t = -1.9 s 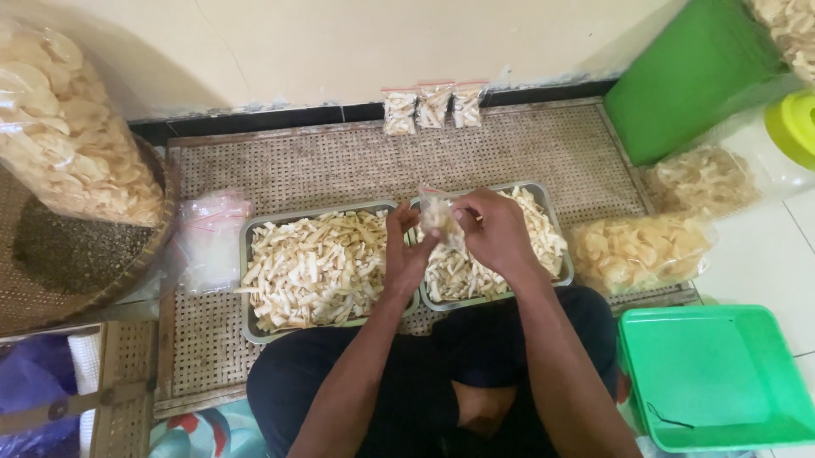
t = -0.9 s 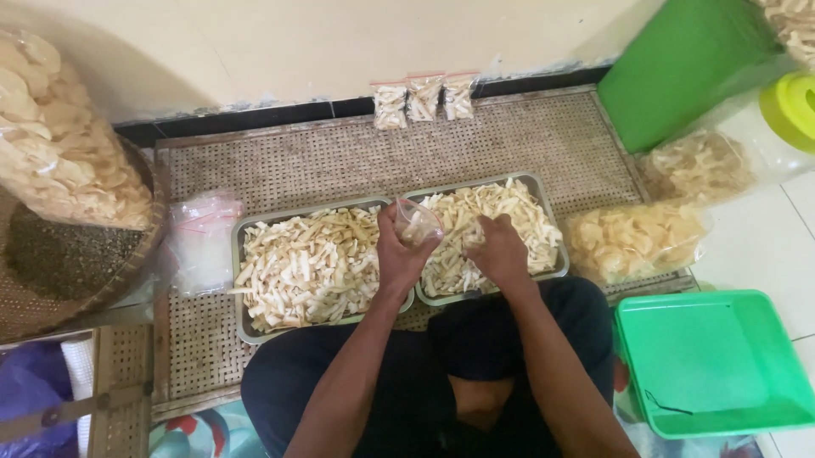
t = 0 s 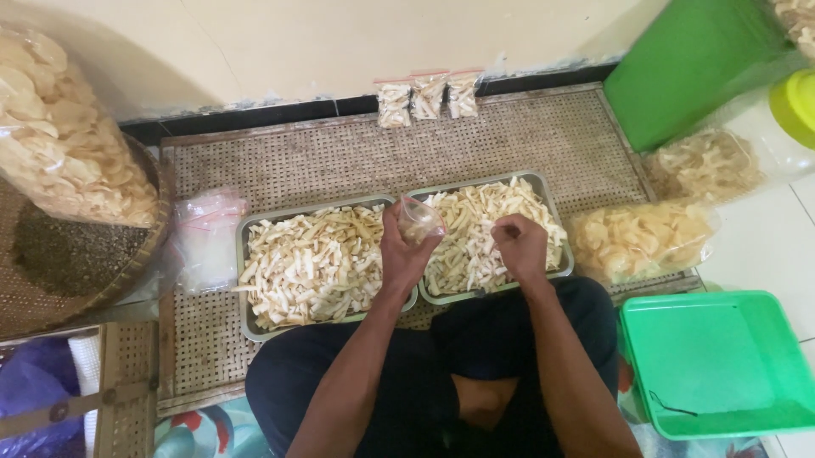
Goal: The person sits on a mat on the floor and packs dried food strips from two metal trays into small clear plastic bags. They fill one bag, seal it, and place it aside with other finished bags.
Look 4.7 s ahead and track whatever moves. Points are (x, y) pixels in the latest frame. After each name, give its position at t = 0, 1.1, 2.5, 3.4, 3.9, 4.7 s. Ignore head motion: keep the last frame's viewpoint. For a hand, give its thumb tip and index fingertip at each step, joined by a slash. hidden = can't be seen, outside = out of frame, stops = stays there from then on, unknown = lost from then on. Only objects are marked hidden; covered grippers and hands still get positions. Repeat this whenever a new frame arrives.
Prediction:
left hand: (444, 234)/(407, 204) (451, 232)/(416, 202) (447, 243)/(416, 212) (433, 233)/(408, 210) (429, 230)/(397, 210) (427, 231)/(397, 210)
right hand: (492, 232)/(491, 226) (428, 212)/(428, 208) (447, 228)/(442, 227) (449, 215)/(436, 211) (476, 240)/(476, 216) (480, 221)/(473, 216)

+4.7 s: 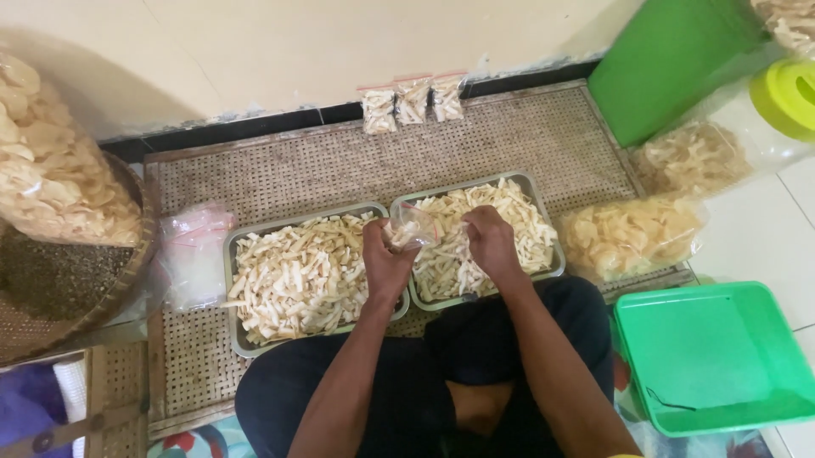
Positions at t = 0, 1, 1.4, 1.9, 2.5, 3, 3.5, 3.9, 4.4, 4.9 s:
pinch of pale dried food strips: hidden (426, 203) (426, 199) (432, 228) hidden hidden hidden hidden hidden hidden
left hand: (414, 238)/(383, 218) (416, 238)/(391, 218) (414, 239)/(387, 218) (417, 239)/(391, 214) (420, 243)/(392, 217) (422, 246)/(392, 203) (411, 238)/(382, 197) (409, 234)/(384, 199) stops
right hand: (469, 225)/(461, 221) (434, 218)/(437, 217) (432, 216)/(433, 215) (446, 239)/(450, 242) (433, 234)/(438, 239) (425, 226)/(426, 216) (436, 224)/(428, 226) (434, 218)/(425, 210) (435, 233)/(432, 233) (430, 223)/(431, 226)

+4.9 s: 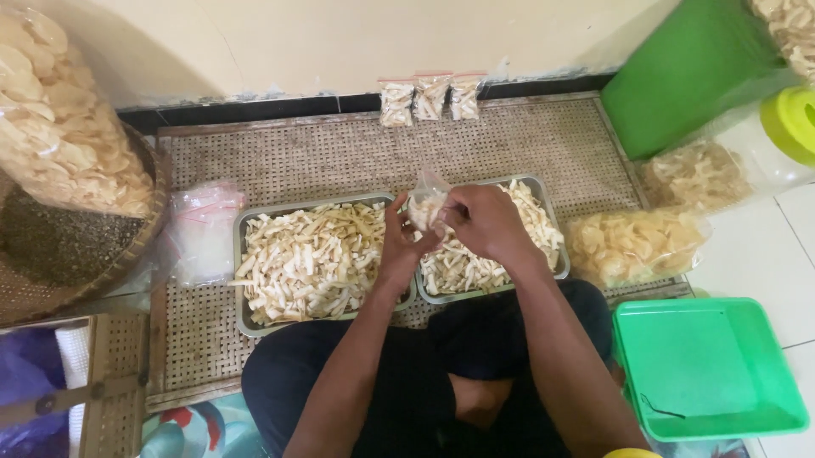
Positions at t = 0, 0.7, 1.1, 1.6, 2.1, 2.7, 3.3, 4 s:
small clear zip bag: (428, 205) (414, 218) (411, 221) (420, 226) (428, 229) stops
left hand: (443, 229)/(405, 194) (445, 232)/(407, 211) (445, 229)/(408, 203) (450, 237)/(420, 211) stops
right hand: (449, 216)/(449, 219) (465, 210)/(467, 203) (451, 238)/(458, 221) (480, 224)/(484, 220) (449, 234)/(447, 230) (457, 211)/(462, 207) (474, 248)/(469, 231) (493, 224)/(497, 219)

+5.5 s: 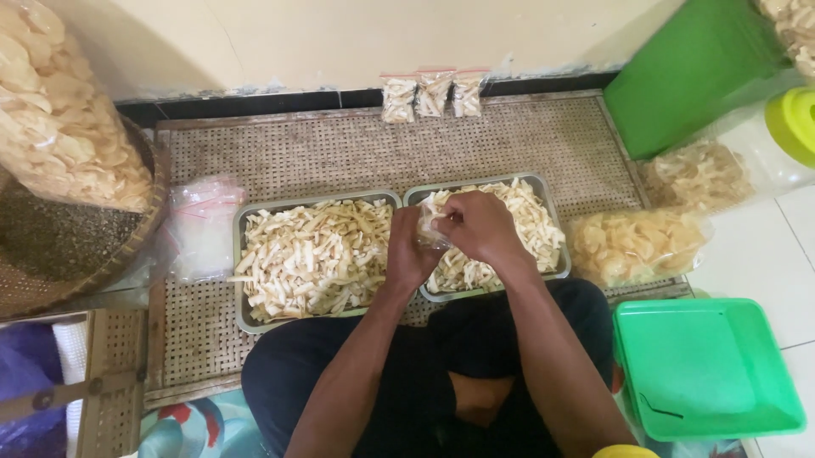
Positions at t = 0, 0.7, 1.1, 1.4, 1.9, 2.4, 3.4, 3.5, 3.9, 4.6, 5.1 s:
left hand: (454, 234)/(434, 214) (462, 247)/(438, 211) (467, 246)/(432, 209) (458, 239)/(445, 209) (463, 234)/(426, 194) (448, 229)/(410, 195) (450, 231)/(414, 202) (450, 232)/(415, 202) (451, 234)/(419, 203) (458, 234)/(430, 205) (447, 227)/(417, 202)
right hand: (439, 228)/(441, 225) (458, 202)/(447, 202) (455, 207)/(451, 210) (447, 228)/(445, 213) (459, 217)/(457, 220) (453, 208)/(448, 202) (492, 235)/(493, 234) (495, 229)/(496, 227) (494, 218)/(499, 210) (448, 205)/(440, 197) (476, 261)/(476, 222)

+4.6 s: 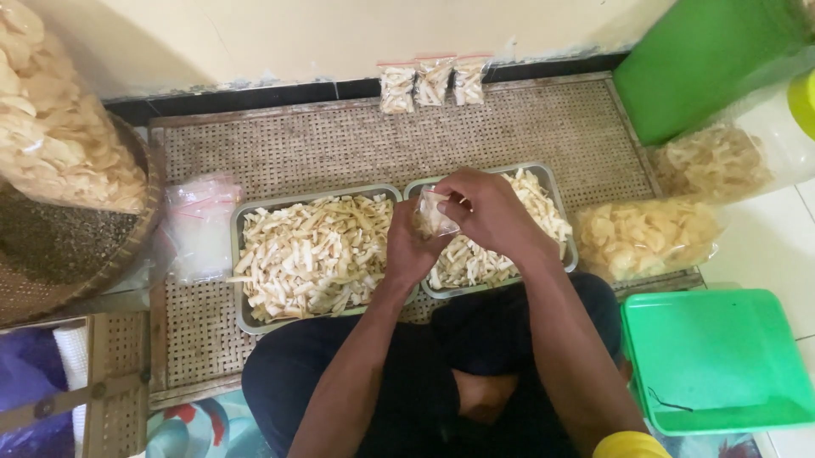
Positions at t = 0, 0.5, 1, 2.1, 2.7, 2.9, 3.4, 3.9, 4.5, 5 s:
pinch of pale dried food strips: hidden hidden (484, 230) (458, 183) (442, 205) hidden hidden hidden hidden hidden
left hand: (458, 232)/(429, 202) (447, 225)/(415, 199) (446, 225)/(416, 198) (450, 231)/(424, 197) (453, 226)/(426, 202) (457, 229)/(424, 198) (447, 226)/(414, 194) (456, 230)/(411, 195) (464, 235)/(424, 195) (455, 233)/(408, 187)
right hand: (446, 204)/(438, 195) (478, 257)/(478, 217) (483, 235)/(491, 227) (452, 192)/(465, 190) (448, 208)/(447, 197) (450, 215)/(450, 210) (482, 288)/(492, 290) (477, 288)/(482, 292) (451, 218)/(455, 214) (452, 204)/(452, 200)

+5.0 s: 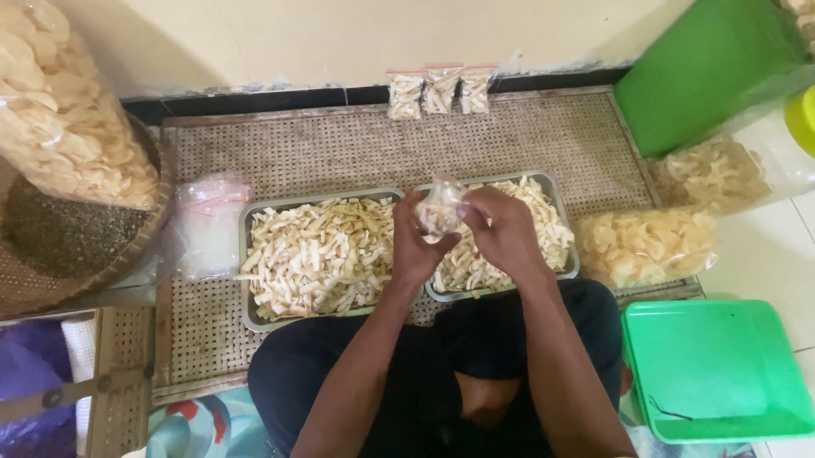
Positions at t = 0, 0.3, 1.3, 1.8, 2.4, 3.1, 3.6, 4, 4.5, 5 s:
small clear zip bag: (441, 210) (445, 204) (413, 210) (417, 214) (423, 214) (439, 217) stops
pinch of pale dried food strips: hidden hidden hidden hidden hidden (512, 229) (466, 202) (468, 186) (449, 178) hidden
left hand: (462, 236)/(417, 190) (444, 224)/(431, 191) (446, 230)/(404, 201) (447, 232)/(399, 200) (452, 230)/(420, 201) (460, 236)/(433, 208) (461, 233)/(431, 204) (465, 236)/(435, 207) (463, 236)/(430, 203) (462, 235)/(430, 200)
right hand: (460, 207)/(461, 203) (460, 206)/(459, 194) (491, 219)/(495, 211) (478, 288)/(480, 290) (494, 259)/(517, 236) (509, 234)/(508, 220) (463, 212)/(458, 201) (459, 217)/(450, 215) (460, 217)/(450, 211) (465, 212)/(459, 220)

